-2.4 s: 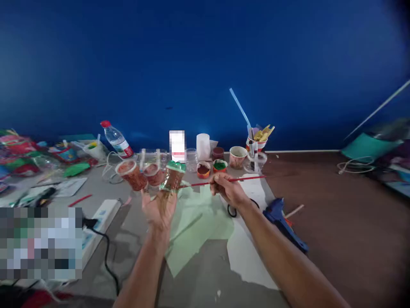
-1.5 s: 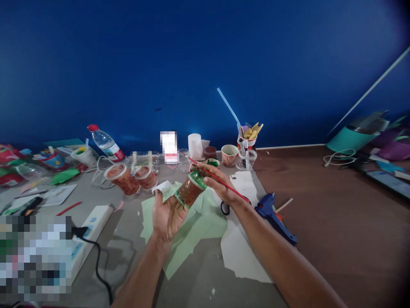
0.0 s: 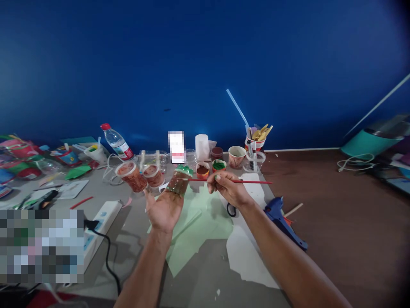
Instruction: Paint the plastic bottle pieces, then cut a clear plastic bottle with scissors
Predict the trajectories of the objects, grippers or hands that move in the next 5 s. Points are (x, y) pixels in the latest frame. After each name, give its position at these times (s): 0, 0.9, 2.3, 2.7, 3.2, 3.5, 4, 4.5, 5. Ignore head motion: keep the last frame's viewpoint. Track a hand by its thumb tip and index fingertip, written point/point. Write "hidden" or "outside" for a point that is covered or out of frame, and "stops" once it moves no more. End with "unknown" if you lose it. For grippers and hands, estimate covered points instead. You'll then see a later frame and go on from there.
left hand: (145, 189)/(172, 175) (141, 187)/(163, 172) stops
right hand: (217, 176)/(210, 183) (216, 184)/(212, 185) (215, 185)/(211, 186) (216, 185)/(212, 185) (216, 187)/(212, 187) (216, 187)/(211, 187) (220, 183)/(216, 183) stops

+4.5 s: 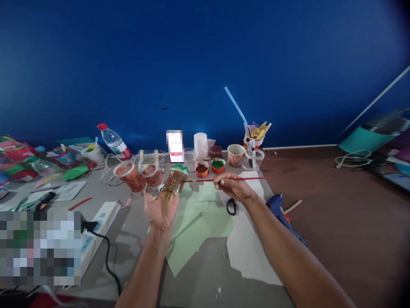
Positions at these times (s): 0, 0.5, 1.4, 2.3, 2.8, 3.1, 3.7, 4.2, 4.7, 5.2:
brown and green painted bottle piece: (176, 180) (174, 180) (176, 180) (176, 183) (192, 185) (195, 189) (198, 190) (201, 183) (200, 176) (197, 183)
red paintbrush: (225, 180) (225, 179) (225, 180) (229, 174) (229, 172) (226, 178) (226, 179) (228, 176) (228, 177) (224, 179)
left hand: (147, 186)/(163, 170) (146, 186)/(162, 172) (146, 187)/(162, 172) (147, 187)/(166, 174) (162, 183)/(185, 179) (168, 182)/(193, 183) (172, 184)/(194, 180) (176, 188)/(181, 188) (196, 197)/(182, 177) (195, 201)/(177, 174)
right hand: (219, 183)/(215, 183) (221, 182)/(216, 182) (219, 183)/(214, 182) (228, 173)/(224, 174) (219, 170)/(214, 163) (209, 178)/(203, 167) (207, 180)/(202, 170) (213, 174)/(209, 165) (216, 169)/(208, 167) (212, 173)/(206, 171)

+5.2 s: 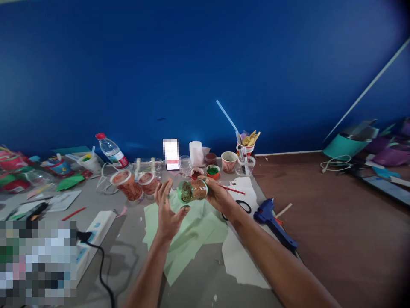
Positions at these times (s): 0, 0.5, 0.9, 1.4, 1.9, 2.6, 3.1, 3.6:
brown and green painted bottle piece: (193, 190) (189, 195) (187, 196) (176, 193) (128, 207) (123, 205) stops
red paintbrush: (218, 185) (218, 185) (218, 184) (222, 182) (223, 184) (223, 182) (223, 182) (226, 181)
left hand: (190, 207)/(174, 181) (191, 202)/(179, 187) (190, 200)/(179, 187) (178, 195)/(170, 184) (131, 206)/(122, 199) (126, 201)/(116, 194) (129, 209)/(122, 193) (172, 237)/(170, 215)
right hand: (207, 180)/(201, 178) (205, 182)/(200, 179) (210, 179)/(201, 176) (215, 176)/(205, 172) (216, 178)/(206, 175) (216, 178)/(207, 176) (217, 177)/(208, 175) (220, 176)/(212, 174)

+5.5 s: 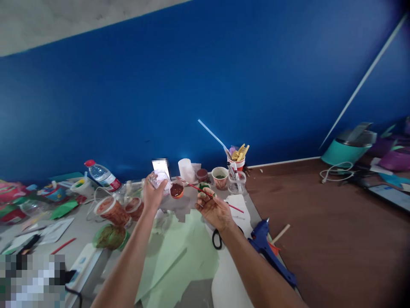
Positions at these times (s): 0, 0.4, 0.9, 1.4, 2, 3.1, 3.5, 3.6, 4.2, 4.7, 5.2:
red paintbrush: (215, 198) (217, 197) (211, 201) (207, 200) (198, 215) (198, 219) (198, 219) (198, 219) (198, 219) (197, 221) (198, 215)
clear plastic bottle piece: (162, 182) (165, 185) (173, 187) (172, 193) (173, 193) (172, 191) (171, 191) (171, 191) (171, 191) (164, 191) (166, 199)
left hand: (166, 180)/(156, 174) (172, 182)/(163, 177) (178, 185)/(171, 182) (175, 195)/(165, 188) (172, 194)/(171, 187) (169, 189)/(172, 189) (168, 189)/(172, 190) (168, 189)/(171, 190) (167, 188)/(170, 189) (159, 185)/(162, 186) (156, 193)/(158, 193)
right hand: (214, 196)/(206, 190) (214, 195)/(207, 189) (199, 199)/(197, 189) (197, 199)/(195, 189) (191, 212)/(185, 199) (190, 215)/(184, 201) (190, 216)/(184, 202) (190, 216)/(184, 202) (191, 214)/(184, 202) (190, 215)/(183, 202) (189, 212)/(185, 197)

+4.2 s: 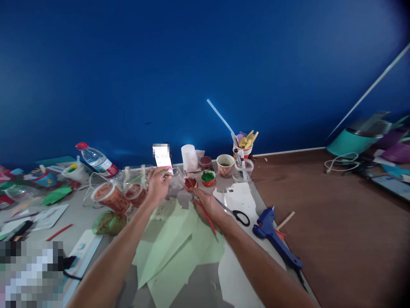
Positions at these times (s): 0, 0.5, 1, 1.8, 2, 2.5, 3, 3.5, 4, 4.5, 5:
red paintbrush: (202, 207) (202, 209) (203, 203) (206, 203) (205, 201) (205, 202) (226, 195) (224, 194) (221, 190) (220, 188) (216, 183)
clear plastic bottle piece: (175, 178) (168, 178) (173, 185) (183, 195) (184, 197) (178, 201) (170, 200) stops
left hand: (169, 175)/(172, 177) (161, 172)/(163, 173) (159, 179)/(161, 180) (174, 198)/(173, 186) (181, 214)/(179, 190) (181, 213)/(182, 197) (164, 207)/(170, 197) (166, 206)/(171, 198) stops
right hand: (195, 202)/(188, 190) (194, 202)/(187, 190) (194, 199)/(190, 185) (188, 208)/(191, 183) (190, 208)/(193, 183) (192, 205)/(192, 182) (210, 186)/(204, 186) (207, 188)/(203, 188) (206, 186)/(202, 186) (206, 186)/(203, 186) (202, 183)/(199, 185)

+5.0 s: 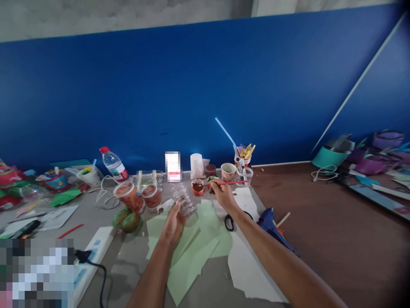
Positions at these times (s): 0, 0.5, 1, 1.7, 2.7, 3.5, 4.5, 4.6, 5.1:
red paintbrush: (224, 183) (225, 177) (225, 178) (223, 180) hidden (235, 178) stops
right hand: (212, 183)/(209, 185) (215, 175)/(210, 180) (214, 176)/(209, 182) (212, 179)/(208, 185) unknown

